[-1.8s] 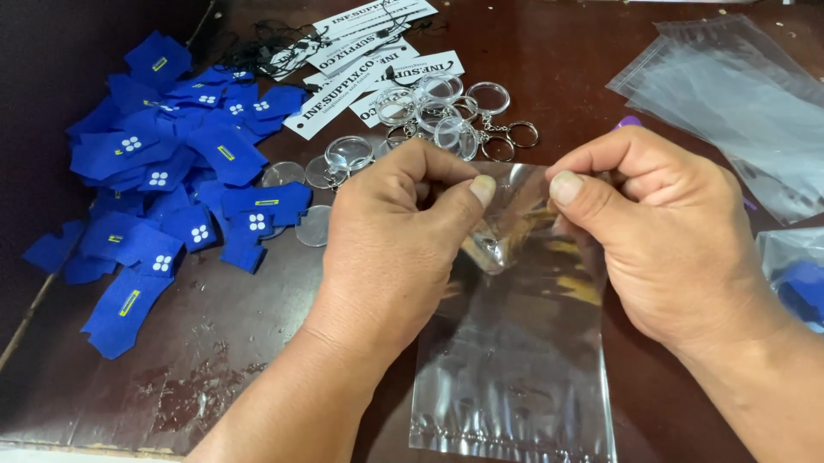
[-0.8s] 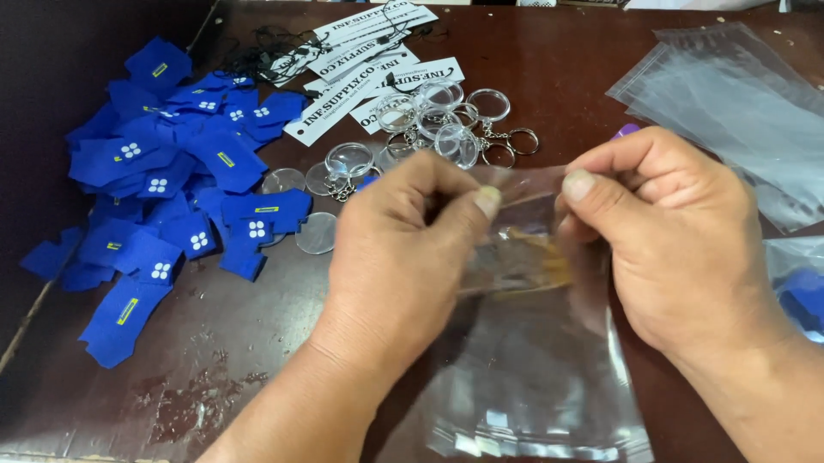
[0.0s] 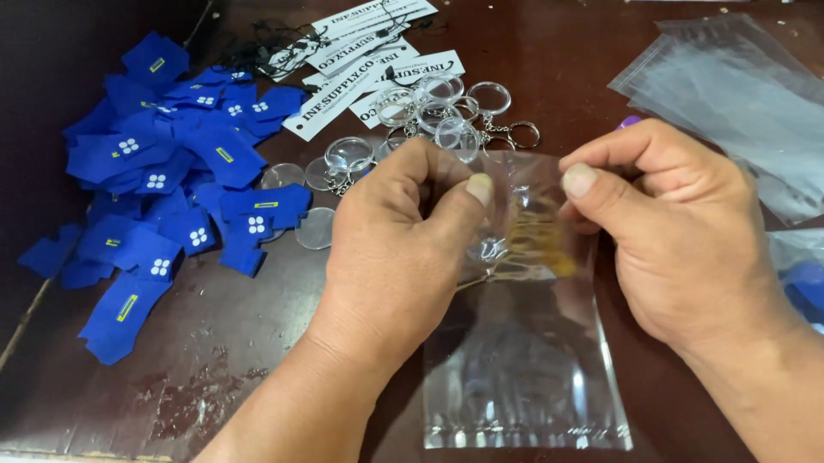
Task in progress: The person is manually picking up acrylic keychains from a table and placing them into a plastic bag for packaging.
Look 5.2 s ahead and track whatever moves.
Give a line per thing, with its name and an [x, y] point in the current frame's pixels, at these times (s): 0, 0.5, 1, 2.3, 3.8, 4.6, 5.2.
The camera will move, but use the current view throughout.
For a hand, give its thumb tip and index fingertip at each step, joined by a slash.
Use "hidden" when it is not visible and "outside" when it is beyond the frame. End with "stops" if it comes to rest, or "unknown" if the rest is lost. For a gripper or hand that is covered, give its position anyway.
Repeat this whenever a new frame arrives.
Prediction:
clear plastic bag: [521, 302] [501, 314] [507, 299] [509, 351] [512, 364] [513, 360] [514, 355]
clear round acrylic keychain: [457, 138] [457, 138] [457, 138] [449, 149] [464, 159] [468, 164] [474, 162]
left hand: [477, 186]/[463, 216] [482, 198]/[474, 219] [474, 172]/[465, 212] [527, 240]/[501, 253] [531, 243]/[502, 247] stops
right hand: [566, 173]/[571, 169] [570, 170]/[553, 154] [613, 148]/[567, 164] [475, 166]/[468, 143] [507, 169]/[507, 167] [527, 174]/[516, 157] [536, 164]/[514, 156]

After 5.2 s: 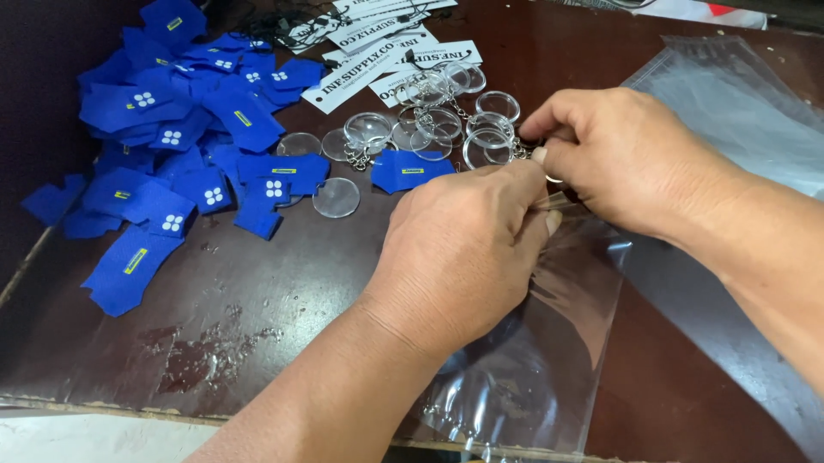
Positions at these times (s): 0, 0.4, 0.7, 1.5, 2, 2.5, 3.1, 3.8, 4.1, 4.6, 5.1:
clear plastic bag: [525, 328] [529, 328] [529, 325] [529, 316] [531, 275] [530, 262] [523, 269] [521, 271] [524, 274] [532, 255] [537, 251]
clear round acrylic keychain: [488, 148] [520, 125] [539, 129] [622, 101] [626, 160] [638, 98] [572, 167] [598, 141] [602, 91] [576, 100] [578, 86]
left hand: [543, 217]/[517, 221] [545, 215]/[515, 223] [544, 213]/[517, 223] [536, 192]/[506, 216] [502, 160]/[493, 181] [500, 150]/[494, 168] [496, 151]/[496, 168] [498, 152]/[491, 180] [502, 155]/[495, 177] [501, 137]/[494, 159] [504, 127]/[492, 157]
right hand: [550, 152]/[527, 144] [579, 92]/[568, 86] [587, 80]/[585, 77] [648, 139]/[641, 72] [645, 162]/[659, 99] [658, 76]/[666, 75] [585, 139]/[583, 134] [622, 115]/[621, 127] [627, 65]/[644, 74] [592, 67]/[605, 70] [598, 48]/[607, 46]

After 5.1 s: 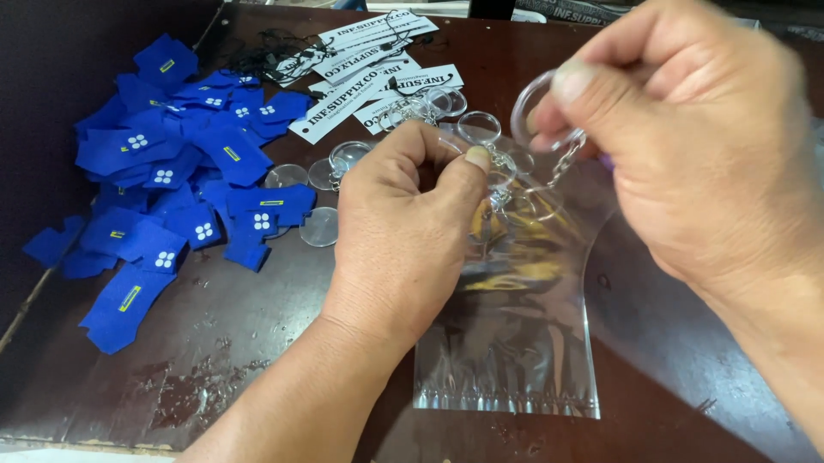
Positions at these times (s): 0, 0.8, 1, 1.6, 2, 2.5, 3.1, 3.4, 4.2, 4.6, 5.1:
clear plastic bag: [512, 277] [501, 275] [503, 272] [507, 251] [495, 258] [492, 263] [498, 266] [501, 261] [504, 277] stops
clear round acrylic keychain: [546, 113] [528, 148] [593, 230] [593, 230] [593, 230] hidden hidden hidden hidden hidden hidden
left hand: [475, 156]/[464, 187] [467, 155]/[463, 175] [467, 157]/[468, 174] [451, 150]/[448, 170] [460, 153]/[453, 176] [461, 159]/[445, 179] [465, 160]/[456, 179] [461, 159]/[454, 169] [467, 166]/[461, 170] [473, 178]/[463, 185] [471, 176]/[471, 188]
right hand: [558, 80]/[565, 79] [534, 118]/[538, 131] [550, 144]/[539, 147] [713, 183]/[709, 172] [553, 236]/[541, 200] [536, 220]/[531, 218] [554, 199]/[553, 225] [555, 187]/[558, 220] [574, 184]/[583, 225] [572, 177]/[568, 208] [564, 179]/[567, 213]

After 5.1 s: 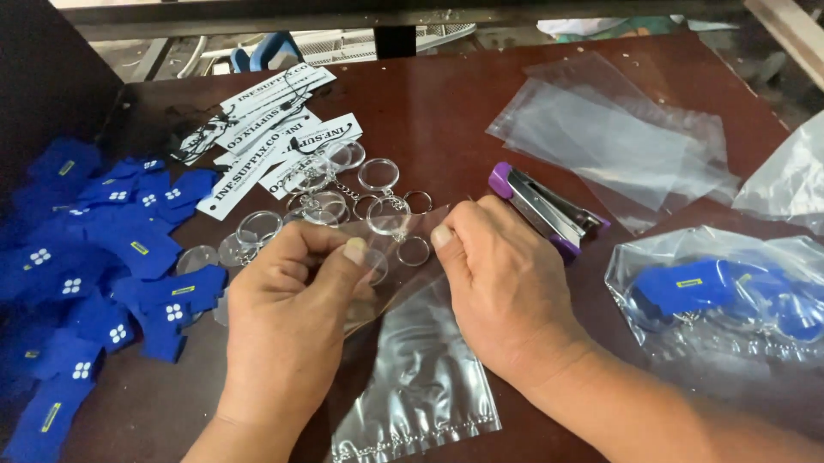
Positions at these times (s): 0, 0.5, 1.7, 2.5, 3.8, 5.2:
clear plastic bag: [402, 332] [399, 334] [397, 334] [396, 336] [397, 348] [397, 344]
clear round acrylic keychain: hidden hidden [461, 253] [500, 216] [381, 194] [398, 216]
left hand: [359, 243]/[362, 254] [362, 247]/[358, 262] [346, 237]/[345, 257] [352, 244]/[352, 261] stops
right hand: [446, 229]/[458, 255] [448, 227]/[462, 254] [468, 266]/[471, 249] [504, 214]/[513, 207] [382, 189]/[378, 172] [395, 208]/[386, 201]

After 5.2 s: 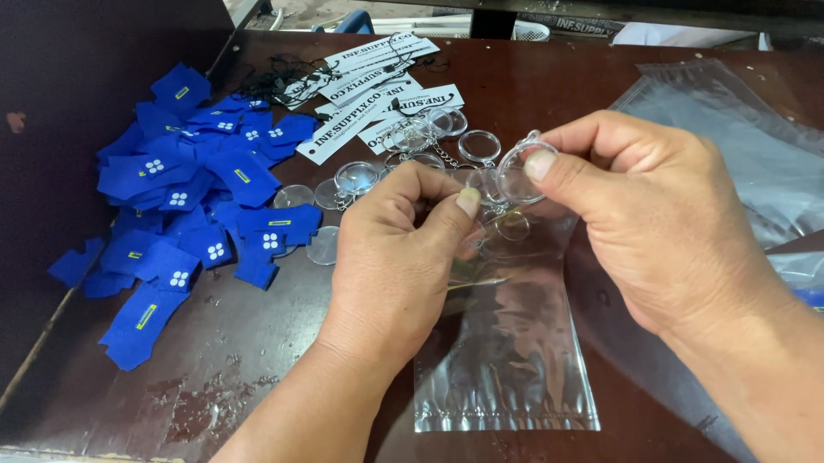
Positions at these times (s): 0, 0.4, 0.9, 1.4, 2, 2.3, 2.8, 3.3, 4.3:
clear plastic bag: [505, 306] [502, 299] [500, 290] [499, 286] [497, 290] [503, 308] [506, 319] [503, 285] [503, 286]
clear round acrylic keychain: [525, 172] [530, 212] [556, 223] [563, 219] [592, 220] [619, 195] [587, 152] [568, 206] [536, 196]
left hand: [472, 197]/[470, 213] [472, 190]/[467, 204] [459, 187]/[454, 204] [454, 185]/[445, 202] [455, 188]/[449, 208] [478, 204]/[471, 222] [483, 213]/[476, 232] [449, 181]/[446, 198] [465, 186]/[453, 200]
right hand: [527, 161]/[519, 153] [531, 196]/[521, 186] [575, 207]/[561, 183] [567, 223]/[554, 196] [599, 203]/[610, 208] [610, 191]/[611, 189] [586, 133]/[577, 121] [589, 199]/[566, 183] [546, 196]/[528, 195]

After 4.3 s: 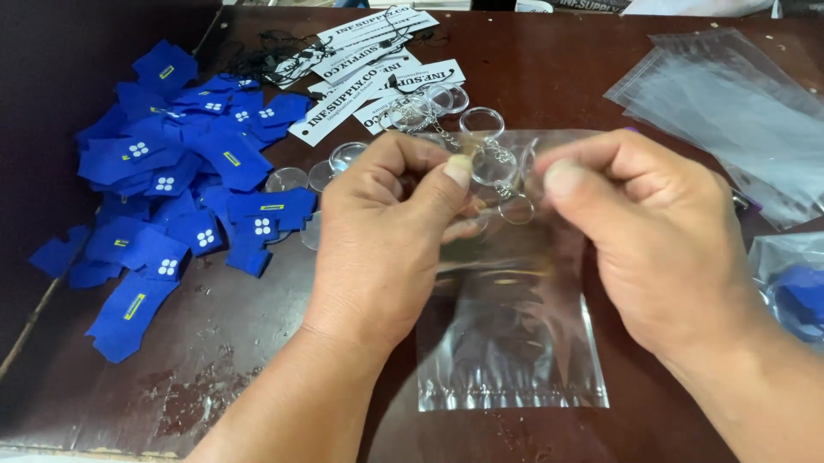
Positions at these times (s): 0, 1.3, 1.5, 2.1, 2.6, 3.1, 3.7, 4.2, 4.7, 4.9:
clear plastic bag: [509, 270] [513, 286] [513, 296] [511, 297] [512, 297] [512, 297] [511, 300] [507, 311] stops
clear round acrylic keychain: [543, 174] [570, 174] [568, 177] [566, 177] [594, 151] [622, 61] [609, 30] [572, 136] [575, 155] [591, 117]
left hand: [467, 163]/[455, 178] [472, 171]/[481, 193] [474, 168]/[480, 192] [468, 164]/[474, 196] [466, 165]/[472, 196] [468, 165]/[470, 197] [472, 168]/[474, 199] [479, 179]/[475, 209] stops
right hand: [554, 173]/[535, 172] [582, 162]/[563, 180] [576, 163]/[558, 179] [573, 162]/[558, 180] [606, 152]/[588, 152] [619, 87]/[637, 51] [602, 49]/[624, 1] [571, 150]/[589, 116] [581, 157]/[592, 142] [592, 132]/[615, 108]

